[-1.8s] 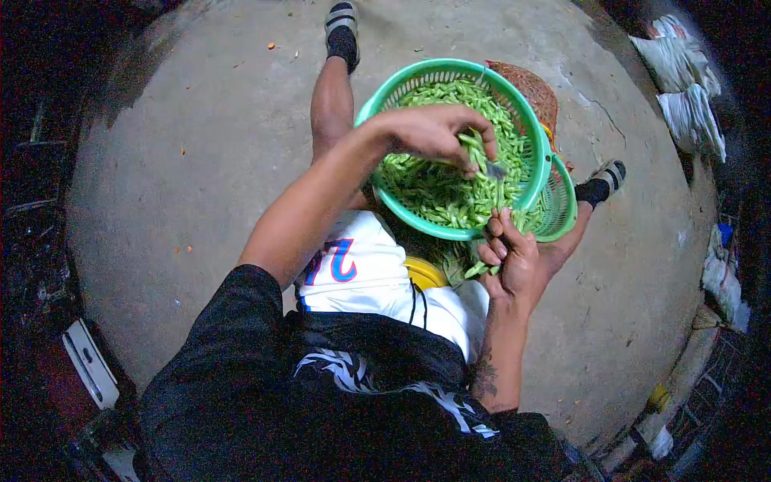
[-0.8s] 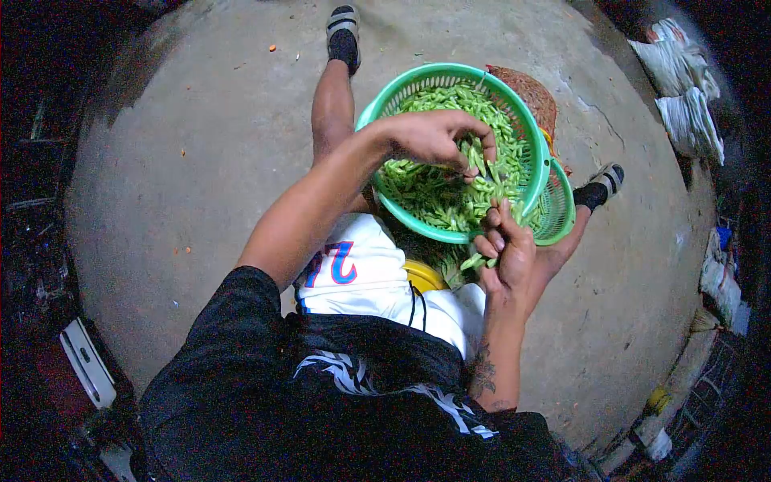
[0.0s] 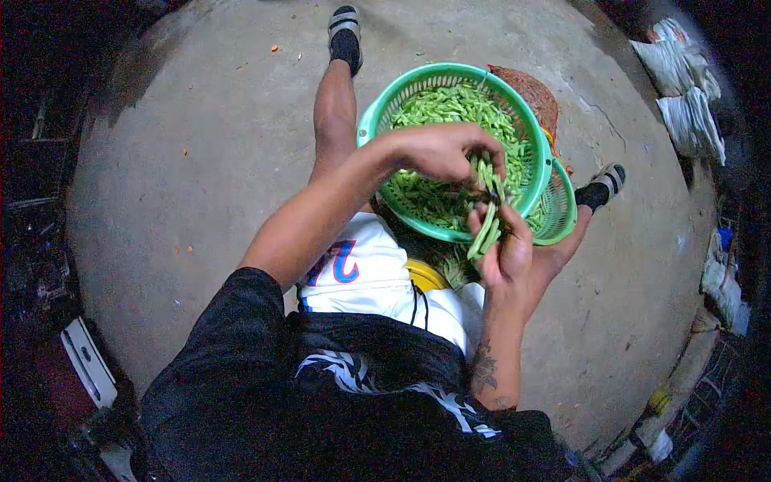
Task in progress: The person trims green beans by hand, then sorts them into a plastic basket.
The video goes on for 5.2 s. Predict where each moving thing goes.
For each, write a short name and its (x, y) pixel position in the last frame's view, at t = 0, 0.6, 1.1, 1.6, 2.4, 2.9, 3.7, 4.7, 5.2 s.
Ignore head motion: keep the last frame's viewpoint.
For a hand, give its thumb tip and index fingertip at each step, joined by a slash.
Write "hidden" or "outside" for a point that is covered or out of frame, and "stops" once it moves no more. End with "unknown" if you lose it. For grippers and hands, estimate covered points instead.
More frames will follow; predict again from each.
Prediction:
small knife: (494, 196) (494, 146) (500, 192) (498, 171) (494, 160) (501, 204) (498, 192) (499, 197) (487, 168)
left hand: (477, 192)/(498, 179) (467, 155)/(487, 138) (473, 188)/(498, 174) (471, 176)/(491, 161) (469, 158)/(492, 145) (476, 205)/(502, 190) (479, 195)/(499, 180) (473, 197)/(499, 177) (472, 180)/(493, 162)
right hand: (506, 199)/(494, 190) (516, 226)/(498, 218) (511, 218)/(492, 213) (513, 220)/(493, 212) (511, 220)/(493, 215) (508, 219)/(491, 212) (511, 215)/(494, 208) (507, 213)/(503, 207) (503, 218)/(501, 210)

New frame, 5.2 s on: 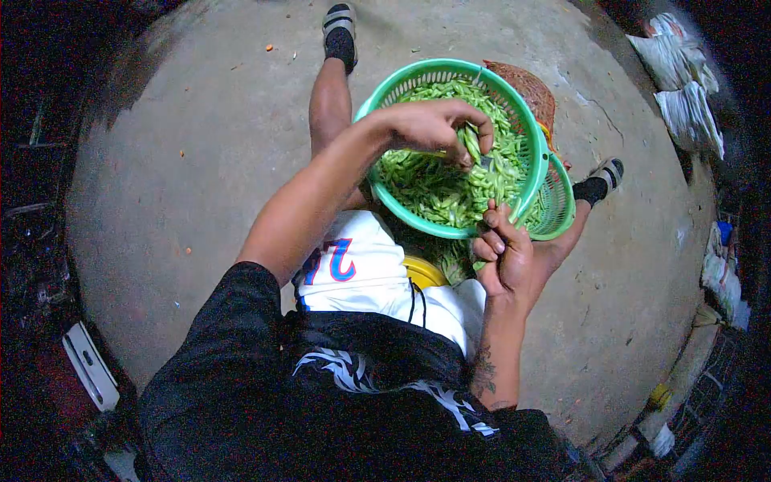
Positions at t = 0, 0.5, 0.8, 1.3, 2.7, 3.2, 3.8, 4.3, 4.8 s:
small knife: (483, 163) (486, 161) (482, 141) (494, 172) (489, 180) (494, 200) (492, 173) (491, 202) (491, 204)
left hand: (467, 175)/(489, 157) (463, 169)/(486, 152) (467, 146)/(478, 118) (481, 177)/(496, 165) (477, 183)/(495, 171) (477, 196)/(496, 184) (477, 177)/(488, 167) (479, 201)/(497, 194) (480, 199)/(498, 191)
right hand: (499, 213)/(498, 205) (510, 199)/(492, 183) (504, 196)/(493, 185) (508, 208)/(490, 205) (507, 211)/(487, 208) (502, 210)/(490, 211) (506, 211)/(494, 210) (510, 204)/(496, 205) (504, 213)/(500, 209)

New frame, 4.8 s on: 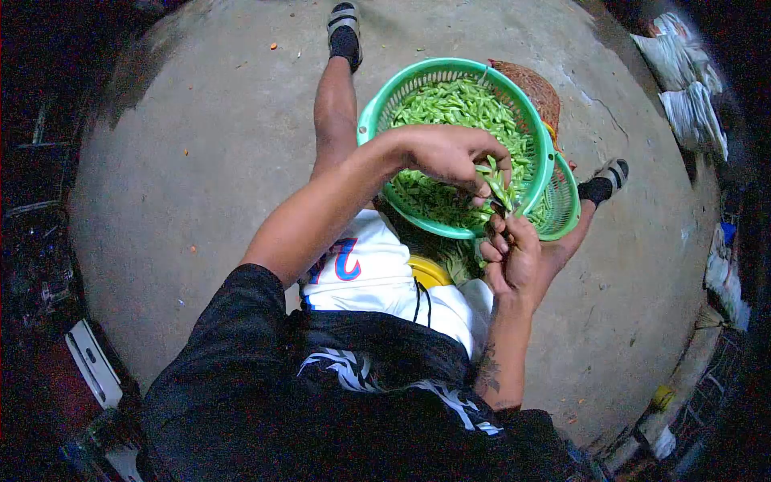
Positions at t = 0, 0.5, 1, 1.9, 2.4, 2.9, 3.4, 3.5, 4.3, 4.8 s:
small knife: (498, 204) (496, 210) (492, 181) (496, 185) (493, 165) (499, 202) (501, 177) (500, 183) (498, 204) (495, 183)
bunch of green beans: (505, 222) (507, 220) (492, 227) (497, 215) (498, 206) (500, 214) (499, 207) (499, 206) (504, 215) (502, 214)
left hand: (486, 199)/(504, 190) (488, 206)/(505, 198) (482, 174)/(502, 163) (478, 181)/(498, 171) (473, 170)/(490, 163) (482, 200)/(503, 189) (479, 177)/(496, 169) (480, 177)/(497, 169) (485, 191)/(505, 183) (483, 184)/(502, 166)
right hand: (510, 213)/(506, 208) (507, 208)/(504, 203) (505, 201)/(492, 193) (501, 218)/(492, 211) (503, 216)/(495, 208) (503, 212)/(495, 203) (505, 211)/(497, 204) (503, 213)/(494, 206) (508, 210)/(500, 204) (513, 211)/(502, 207)

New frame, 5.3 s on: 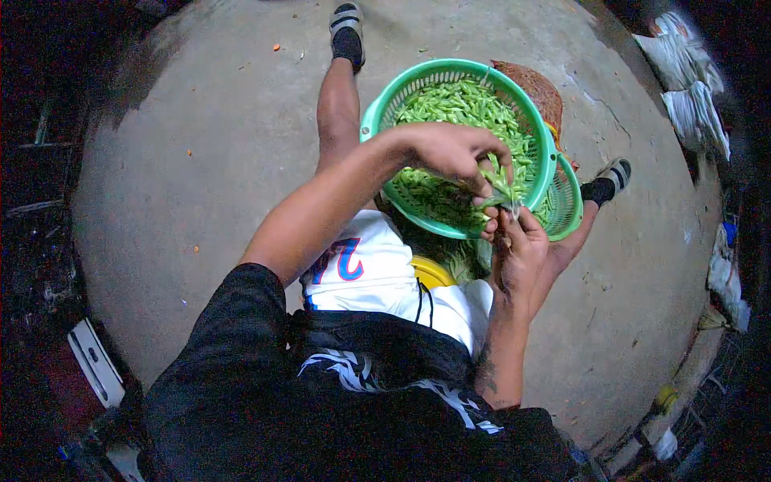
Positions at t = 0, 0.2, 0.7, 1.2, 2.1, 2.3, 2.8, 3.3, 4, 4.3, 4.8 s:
small knife: (505, 202) (497, 168) (498, 185) (505, 206) (504, 152) (514, 143) (458, 163) (462, 152) (455, 178) (456, 199) (516, 207)
bunch of green beans: hidden hidden hidden hidden hidden hidden hidden hidden (533, 199) (536, 199) (562, 245)
left hand: (484, 199)/(503, 186) (479, 175)/(494, 164) (485, 187)/(501, 174) (486, 205)/(508, 195) (494, 161)/(482, 151) (503, 148)/(490, 141) (452, 175)/(457, 164) (458, 161)/(461, 149) (445, 183)/(434, 166) (438, 205)/(438, 195) (495, 208)/(494, 193)
right hand: (509, 207)/(500, 202) (512, 206)/(502, 201) (515, 211)/(496, 208) (514, 211)/(505, 201) (583, 205)/(583, 204) (542, 200)/(554, 190) (509, 173)/(537, 167) (508, 177)/(510, 175) (545, 178)/(539, 182) (554, 180)/(545, 182) (575, 224)/(568, 216)

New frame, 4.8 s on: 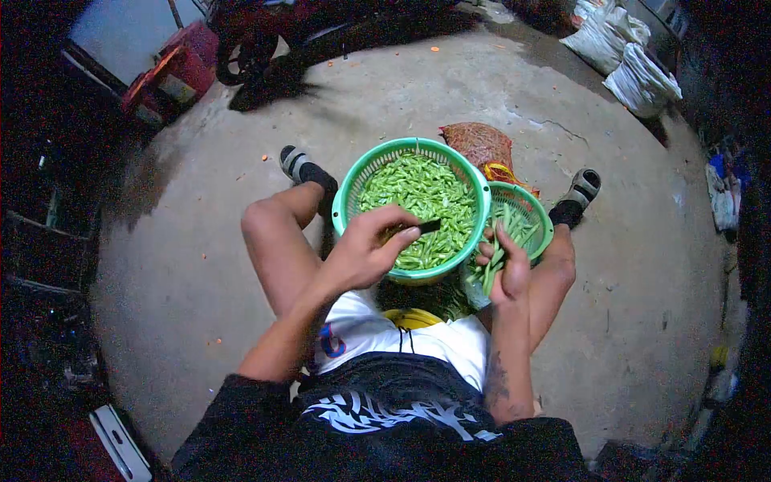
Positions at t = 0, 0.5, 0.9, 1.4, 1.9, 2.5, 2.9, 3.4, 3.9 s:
small knife: (428, 227) (399, 196) (449, 164) (419, 182) (419, 186) (411, 174) (413, 177) (432, 205) (426, 202)
bunch of green beans: (499, 247) (457, 253) (470, 201) (453, 227) (455, 232) stops
left hand: (410, 231)/(411, 223) (392, 207)/(398, 196) (439, 169)/(450, 160) (412, 187)/(417, 178) (413, 188)/(419, 179) (402, 181)/(408, 175) (408, 185)/(413, 179) (421, 208)/(432, 198) (422, 203)/(432, 194)
right hand: (502, 226)/(496, 224) (455, 223)/(446, 221) (465, 172)/(461, 172) (456, 212)/(442, 217) (457, 214)/(445, 219) (458, 222)/(450, 225) (459, 222)/(451, 224) (454, 220)/(446, 222) (453, 217)/(448, 216)

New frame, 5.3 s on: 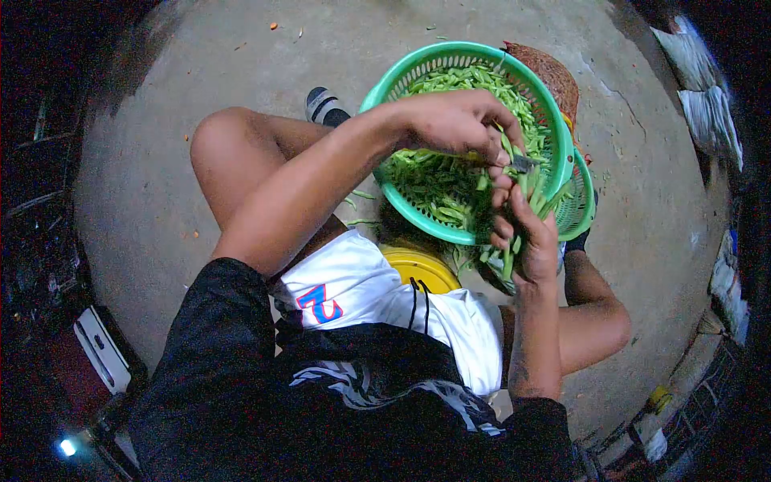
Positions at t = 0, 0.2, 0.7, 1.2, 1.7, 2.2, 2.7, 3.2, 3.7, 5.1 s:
small knife: (520, 163) (516, 150) (507, 131) (498, 113) (515, 157) (518, 163) (505, 136) (518, 160) (519, 171) (516, 186)
left hand: (509, 163)/(521, 155) (501, 152)/(513, 146) (490, 134)/(498, 121) (482, 118)/(493, 107) (500, 157)/(512, 148) (500, 162)/(515, 150) (497, 140)/(512, 128) (501, 162)/(517, 152) (496, 165)/(514, 153) (503, 186)/(523, 169)
right hand: (518, 188)/(505, 182) (535, 182)/(519, 176) (536, 195)/(510, 190) (541, 209)/(527, 203) (538, 208)/(524, 203) (538, 209)/(529, 204) (537, 208)/(530, 205) (534, 205)/(529, 201) (530, 206)/(516, 203) (532, 206)/(525, 203)

